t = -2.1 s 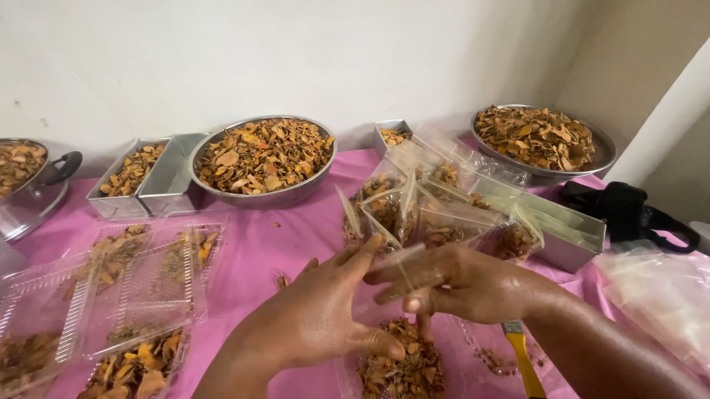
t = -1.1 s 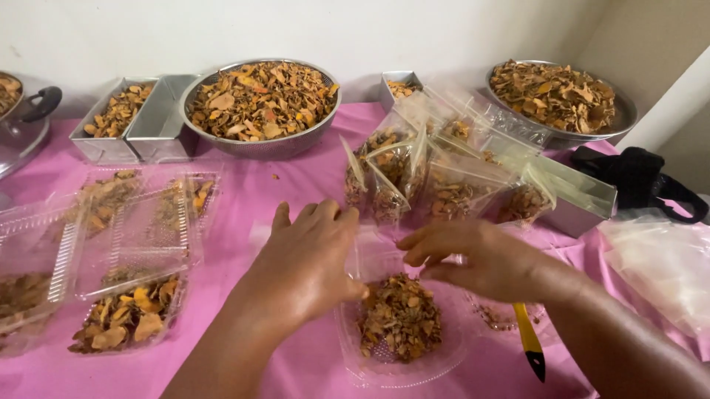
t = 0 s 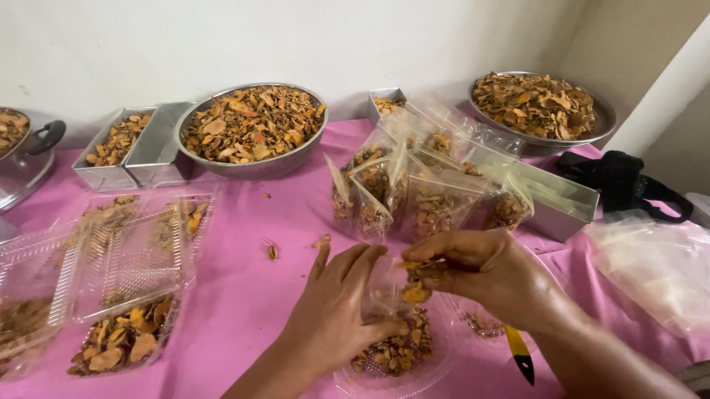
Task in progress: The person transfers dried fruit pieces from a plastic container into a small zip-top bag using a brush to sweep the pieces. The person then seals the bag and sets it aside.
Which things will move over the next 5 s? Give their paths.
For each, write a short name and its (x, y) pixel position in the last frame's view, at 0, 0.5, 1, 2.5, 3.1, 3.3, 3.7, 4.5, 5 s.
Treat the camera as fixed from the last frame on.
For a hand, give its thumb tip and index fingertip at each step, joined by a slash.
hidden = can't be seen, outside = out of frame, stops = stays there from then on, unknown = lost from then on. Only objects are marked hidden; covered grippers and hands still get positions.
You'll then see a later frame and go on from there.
small clear zip-top bag: (384, 288) (383, 288) (381, 289) (314, 261) (361, 271) (362, 272) (363, 274) (374, 292) (331, 273)
portion of dried fruit pieces: (422, 278) (410, 280) (411, 285) (371, 323) (372, 351) (374, 346) (387, 325) (398, 274) (388, 337)
left hand: (407, 337)/(381, 248) (412, 322)/(379, 251) (418, 326)/(386, 251) (341, 293)/(323, 223) (383, 313)/(349, 227) (378, 308)/(350, 234) (373, 312)/(351, 234) (409, 330)/(376, 250) (357, 302)/(344, 235)
right hand: (426, 282)/(407, 258) (420, 284)/(399, 267) (424, 276)/(399, 262) (426, 248)/(407, 244) (402, 348)/(353, 333) (400, 333)/(361, 332) (412, 314)/(387, 313) (391, 290)/(381, 260) (424, 269)/(411, 252)

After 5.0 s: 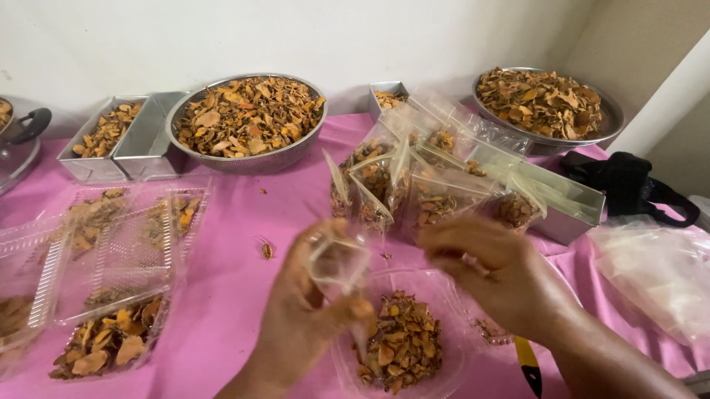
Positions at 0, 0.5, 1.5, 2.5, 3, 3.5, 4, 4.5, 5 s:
small clear zip-top bag: (338, 269) (369, 272) (387, 299) (399, 304) (408, 328) (392, 286) (405, 292) (389, 274) (382, 276)
portion of dried fruit pieces: (399, 338) (390, 346) (417, 286) (417, 352) (417, 352) (417, 352) (417, 352) (417, 352) (400, 358)
left hand: (368, 302)/(352, 229) (381, 313)/(356, 234) (421, 335)/(390, 257) (437, 344)/(401, 260) (438, 373)/(430, 288) (415, 319)/(377, 236) (414, 329)/(402, 252) (397, 310)/(364, 232) (385, 301)/(361, 233)
right hand: (434, 266)/(421, 248) (425, 334)/(375, 332) (419, 298)/(405, 280) (436, 309)/(419, 280) (423, 377)/(389, 359) (423, 290)/(399, 267) (422, 305)/(439, 321) (440, 259)/(428, 260) (439, 344)/(378, 342)

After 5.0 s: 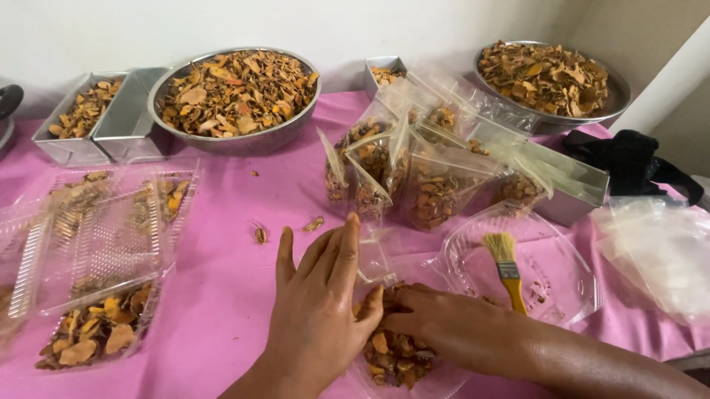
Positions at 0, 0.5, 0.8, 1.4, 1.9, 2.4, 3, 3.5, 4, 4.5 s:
small clear zip-top bag: (374, 264) (375, 265) (392, 277) (396, 288) (394, 295) (407, 310) (393, 315) (389, 262) (392, 272) (391, 273)
portion of dried fruit pieces: (394, 346) (419, 302) (417, 284) (407, 275) (395, 287) (407, 327) (393, 335) (382, 278) (381, 287) (379, 290)
left hand: (378, 289)/(351, 218) (380, 305)/(356, 226) (394, 309)/(374, 239) (407, 325)/(366, 231) (413, 327)/(354, 224) (431, 347)/(363, 224) (423, 340)/(372, 238) (423, 330)/(349, 221) (398, 322)/(363, 230) (398, 325)/(363, 227)
right hand: (433, 331)/(371, 330) (449, 290)/(426, 280) (434, 278)/(408, 261) (434, 285)/(409, 265) (441, 284)/(406, 271) (446, 270)/(422, 247) (410, 321)/(401, 330) (432, 270)/(415, 266) (420, 281)/(412, 289) (418, 298)/(395, 282)

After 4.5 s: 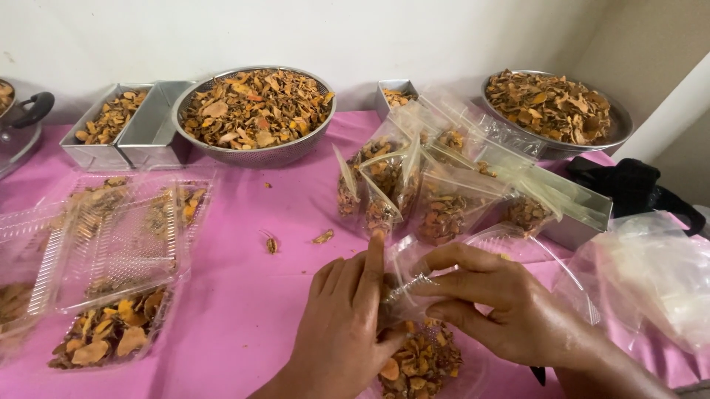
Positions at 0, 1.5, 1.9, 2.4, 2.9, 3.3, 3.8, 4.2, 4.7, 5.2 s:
small clear zip-top bag: (405, 283) (375, 265) (380, 265) (407, 288) (396, 284) (386, 292) (395, 285) (400, 265) (405, 277) (396, 276)
portion of dried fruit pieces: (393, 299) (361, 281) (442, 303) (428, 274) (398, 284) (383, 302) (391, 293) (387, 278) (395, 293) (388, 295)
left hand: (408, 337)/(380, 238) (383, 295)/(351, 218) (387, 313)/(355, 220) (403, 327)/(379, 231) (406, 308)/(358, 216) (415, 311)/(355, 216) (413, 320)/(370, 235) (409, 313)/(354, 219) (403, 316)/(387, 243) (404, 315)/(378, 233)
right hand: (433, 307)/(411, 291) (408, 375)/(383, 376) (451, 306)/(431, 292) (434, 272)/(415, 254) (436, 257)/(416, 239) (416, 315)/(401, 276) (401, 318)/(383, 299) (428, 279)/(410, 267) (424, 286)/(407, 294) (417, 283)/(406, 280)

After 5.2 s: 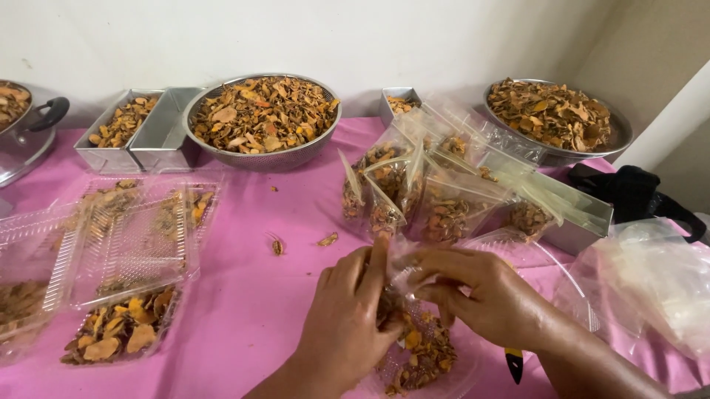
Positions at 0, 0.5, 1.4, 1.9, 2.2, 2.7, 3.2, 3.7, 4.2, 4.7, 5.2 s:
small clear zip-top bag: (399, 283) (409, 298) (378, 266) (378, 268) (387, 273) (400, 284) (403, 286) (363, 246) (375, 260) (378, 262) (402, 282)
portion of dried fruit pieces: (392, 301) (402, 315) (363, 282) (365, 280) (453, 261) (416, 263) (403, 286) (365, 253) (372, 262) (376, 263) (423, 266)
left hand: (407, 322)/(382, 240) (410, 331)/(401, 252) (368, 299)/(358, 231) (374, 304)/(358, 232) (390, 311)/(371, 236) (406, 318)/(383, 239) (426, 322)/(379, 230) (393, 282)/(342, 208) (389, 292)/(351, 221) (391, 294)/(355, 224) (416, 322)/(385, 239)
right hand: (420, 289)/(409, 287) (426, 318)/(415, 321) (410, 352)/(377, 334) (413, 327)/(405, 324) (461, 269)/(452, 250) (420, 282)/(413, 252) (444, 277)/(435, 244) (444, 351)/(408, 347) (447, 341)/(412, 351) (426, 346)/(403, 334) (428, 275)/(421, 244)

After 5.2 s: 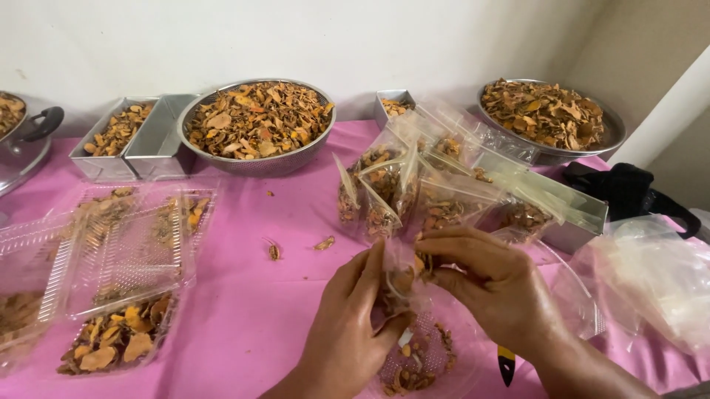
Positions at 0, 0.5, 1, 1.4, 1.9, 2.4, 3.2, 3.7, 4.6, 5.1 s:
small clear zip-top bag: (401, 283) (405, 289) (408, 299) (406, 299) (405, 303) (370, 264) (378, 268) (398, 291) (390, 295) (398, 304)
portion of dried fruit pieces: (422, 266) (406, 289) (401, 312) (402, 309) (401, 314) (368, 267) (452, 241) (409, 275) (384, 306) (394, 315)
left hand: (415, 322)/(383, 240) (419, 326)/(386, 243) (418, 331)/(396, 256) (418, 333)/(393, 253) (419, 344)/(400, 252) (386, 294)/(342, 214) (393, 304)/(362, 229) (417, 334)/(384, 243) (409, 327)/(378, 237) (414, 335)/(385, 241)
right hand: (427, 275)/(419, 244) (451, 268)/(432, 236) (420, 315)/(405, 322) (430, 313)/(409, 293) (433, 305)/(423, 311) (382, 363)/(365, 332) (456, 257)/(462, 232) (427, 280)/(427, 284) (425, 347)/(397, 297) (422, 312)/(412, 314)

